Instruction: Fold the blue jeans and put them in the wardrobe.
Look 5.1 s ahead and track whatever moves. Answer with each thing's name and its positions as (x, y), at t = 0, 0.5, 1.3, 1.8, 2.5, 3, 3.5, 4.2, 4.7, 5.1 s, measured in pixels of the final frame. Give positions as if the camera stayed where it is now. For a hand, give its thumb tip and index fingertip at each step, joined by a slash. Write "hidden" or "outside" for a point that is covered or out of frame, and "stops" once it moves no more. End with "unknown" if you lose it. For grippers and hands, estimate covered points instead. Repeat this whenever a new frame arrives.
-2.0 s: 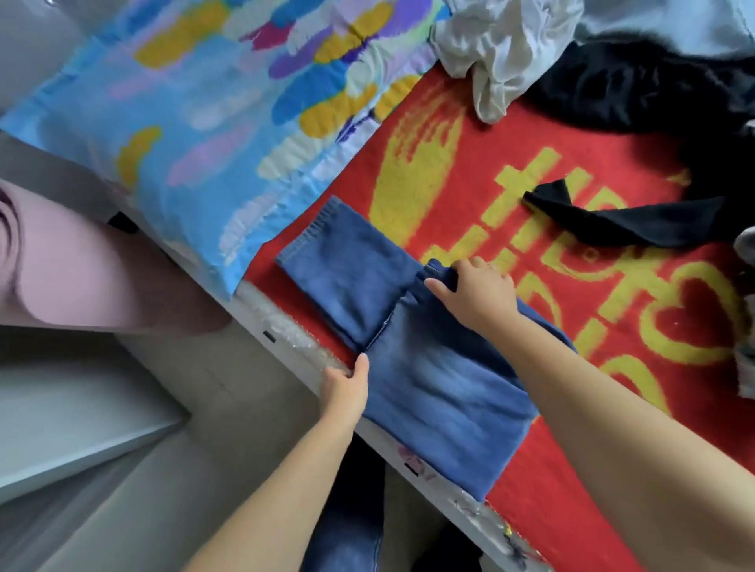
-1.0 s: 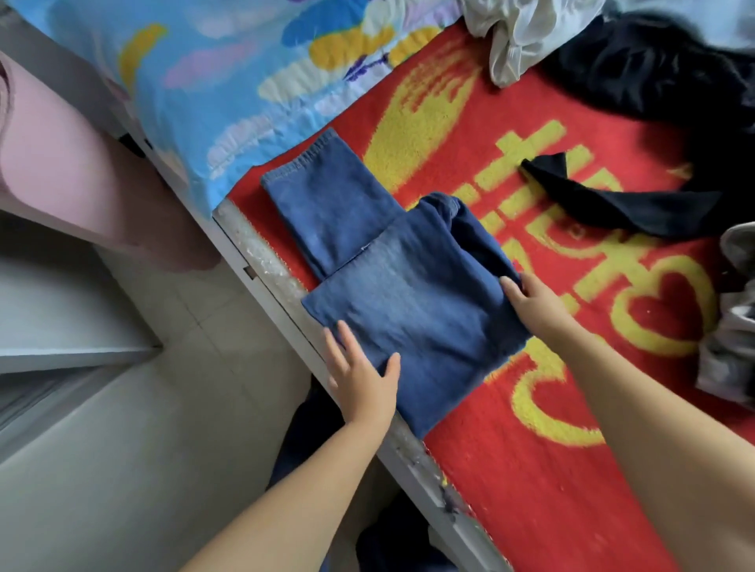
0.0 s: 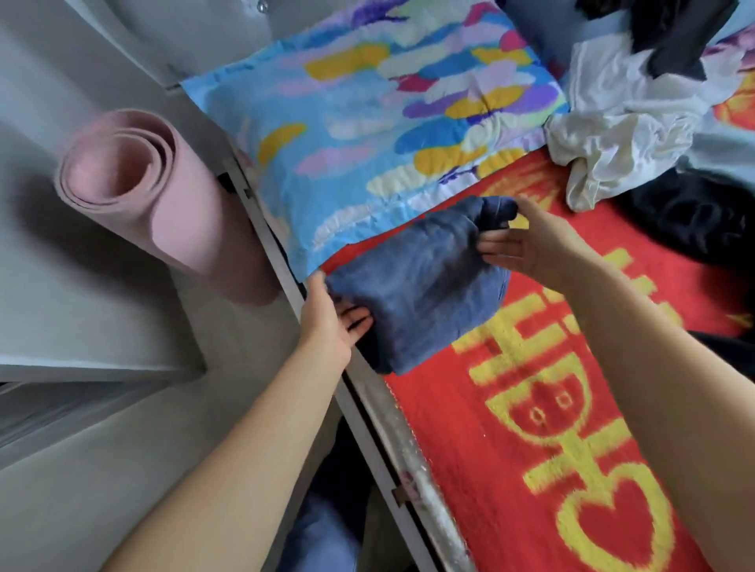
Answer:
blue jeans: (422, 281) (388, 264) (384, 254) (101, 376) outside outside (49, 248) (84, 299) (90, 316) (90, 316)
left hand: (328, 270)/(353, 278) (432, 341)/(407, 280) (355, 317)/(349, 269) outside outside outside outside outside outside outside
right hand: (509, 199)/(496, 211) (467, 334)/(426, 287) (407, 284)/(372, 252) outside outside outside (11, 287)/outside (25, 313)/(31, 286) outside outside

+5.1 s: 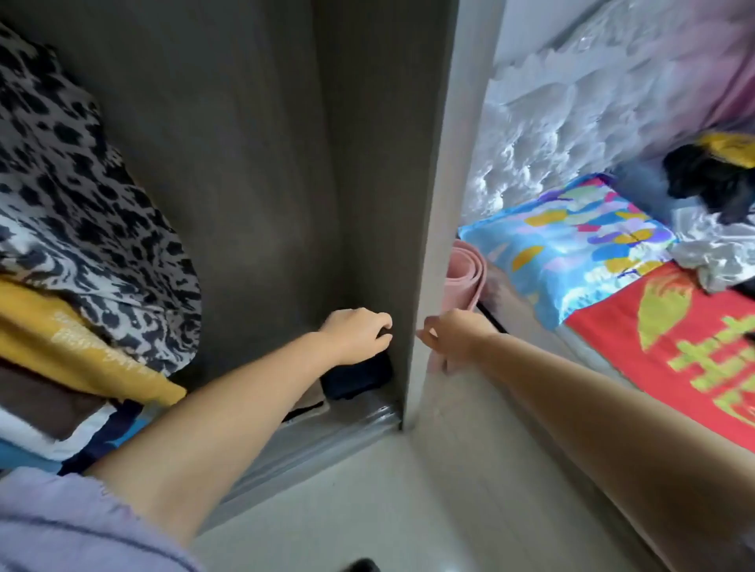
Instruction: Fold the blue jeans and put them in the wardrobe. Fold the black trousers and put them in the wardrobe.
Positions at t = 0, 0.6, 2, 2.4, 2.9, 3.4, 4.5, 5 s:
left hand: (391, 330)/(389, 325) outside outside outside outside outside outside outside
right hand: (418, 326)/(431, 329) outside outside outside outside outside outside unknown

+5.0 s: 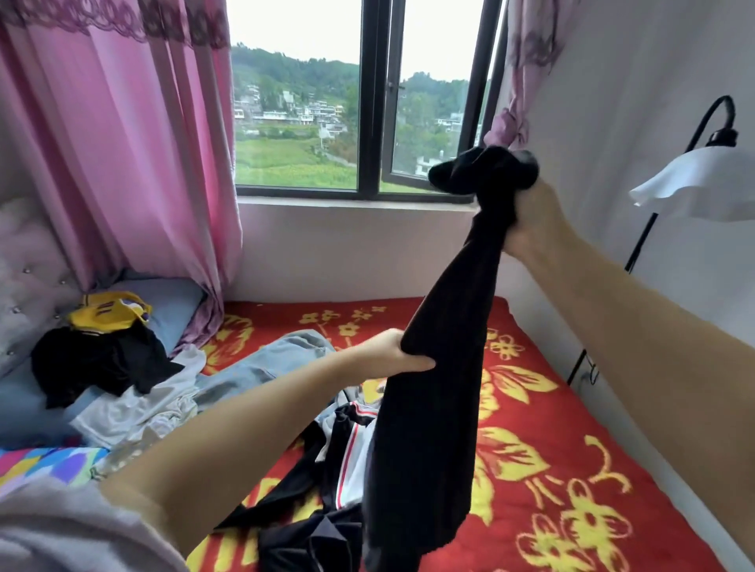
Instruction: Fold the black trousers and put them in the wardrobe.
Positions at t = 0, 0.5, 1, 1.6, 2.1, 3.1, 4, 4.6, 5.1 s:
black T-shirt: (436, 372) (384, 396) (367, 434) (443, 406) (473, 422) (389, 413) (392, 425) (406, 414) (408, 390)
left hand: (432, 363)/(435, 357) (395, 301)/(392, 331) (395, 305)/(415, 323) (407, 399)/(407, 403) (390, 355)/(406, 369) (402, 275)/(408, 268) (408, 296)/(408, 314) (325, 264)/(328, 275) (311, 255)/(300, 265)
right hand: (483, 171)/(472, 166) (458, 336)/(455, 330) (409, 351)/(395, 353) (483, 322)/(469, 304) (537, 329)/(529, 333) (406, 333)/(403, 327) (423, 343)/(410, 348) (488, 349)/(473, 357) (503, 275)/(494, 289)

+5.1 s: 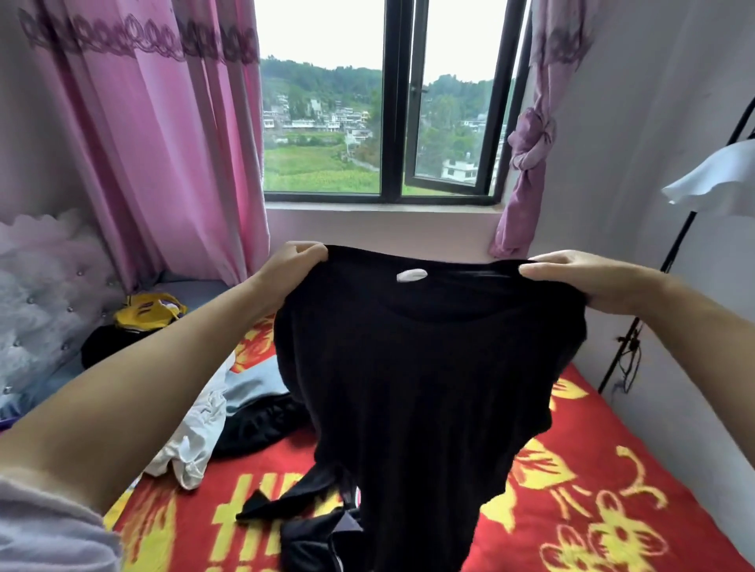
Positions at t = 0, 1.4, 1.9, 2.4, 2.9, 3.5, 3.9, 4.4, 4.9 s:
black T-shirt: (422, 389) (455, 424) (452, 401) (485, 384) (578, 354) (594, 334) (490, 393) (544, 362) (597, 396)
left hand: (329, 257)/(318, 266) (465, 314)/(474, 282) (488, 287)/(483, 289) (501, 251)/(500, 251) (592, 228)/(592, 228) (649, 204)/(641, 201) (588, 245)/(569, 240) (544, 233)/(538, 234) (500, 341)/(507, 337)
right hand: (515, 275)/(508, 289) (470, 295)/(442, 280) (541, 383)/(526, 388) (589, 376)/(591, 380) outside (639, 410)/(641, 381) (519, 380)/(529, 352) (713, 389)/(714, 393) (745, 442)/(749, 431)

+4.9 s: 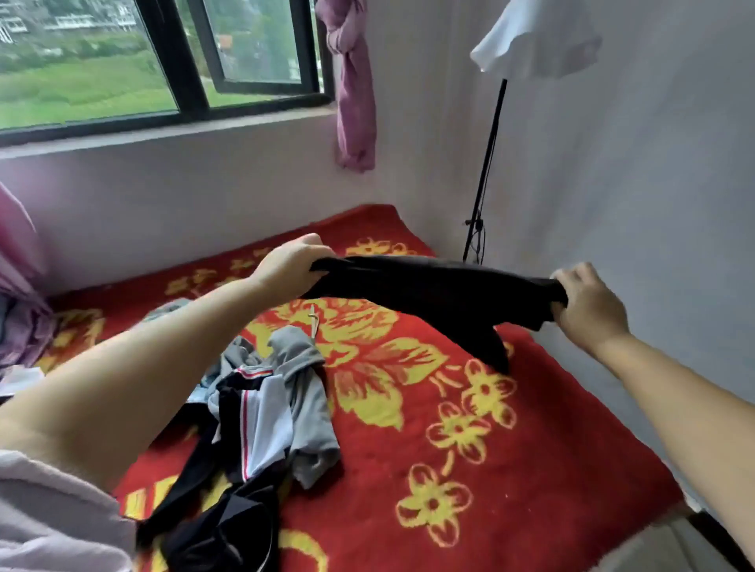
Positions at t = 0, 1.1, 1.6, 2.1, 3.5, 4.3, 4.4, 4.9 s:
black T-shirt: (436, 295) (390, 449) (391, 447) (396, 444) (404, 490) (403, 473) (404, 475) (431, 429)
left hand: (324, 270)/(332, 263) (404, 477)/(407, 483) (398, 474)/(397, 478) (407, 487)/(408, 492) outside outside (297, 568)/(297, 552) (372, 476)/(360, 481)
right hand: (552, 300)/(555, 288) (483, 428)/(477, 436) (460, 360)/(459, 355) (476, 347)/(480, 348) (451, 569)/(452, 569) outside outside (445, 501)/(456, 510)

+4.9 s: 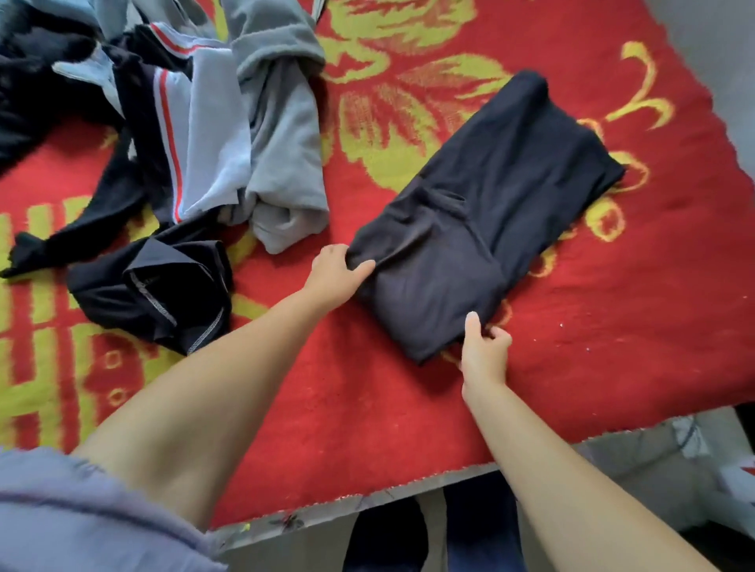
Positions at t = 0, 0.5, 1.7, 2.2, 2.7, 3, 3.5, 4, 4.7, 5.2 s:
black T-shirt: (478, 218) (465, 261) (456, 282) (457, 275) (462, 324) (447, 291) (448, 275) (323, 118) hidden hidden
left hand: (368, 263)/(351, 265) (347, 347)/(332, 366) (392, 274)/(391, 277) (375, 361)/(415, 312) (391, 290)/(396, 290) (393, 256)/(380, 226) (404, 308)/(438, 266) (256, 181)/(263, 25) unknown
right hand: (468, 316)/(478, 329) (470, 397)/(469, 429) (498, 299)/(525, 288) (454, 395)/(462, 329) (532, 320)/(514, 318) (506, 295)/(511, 249) (486, 315)/(459, 267) (420, 115)/(317, 27) unknown

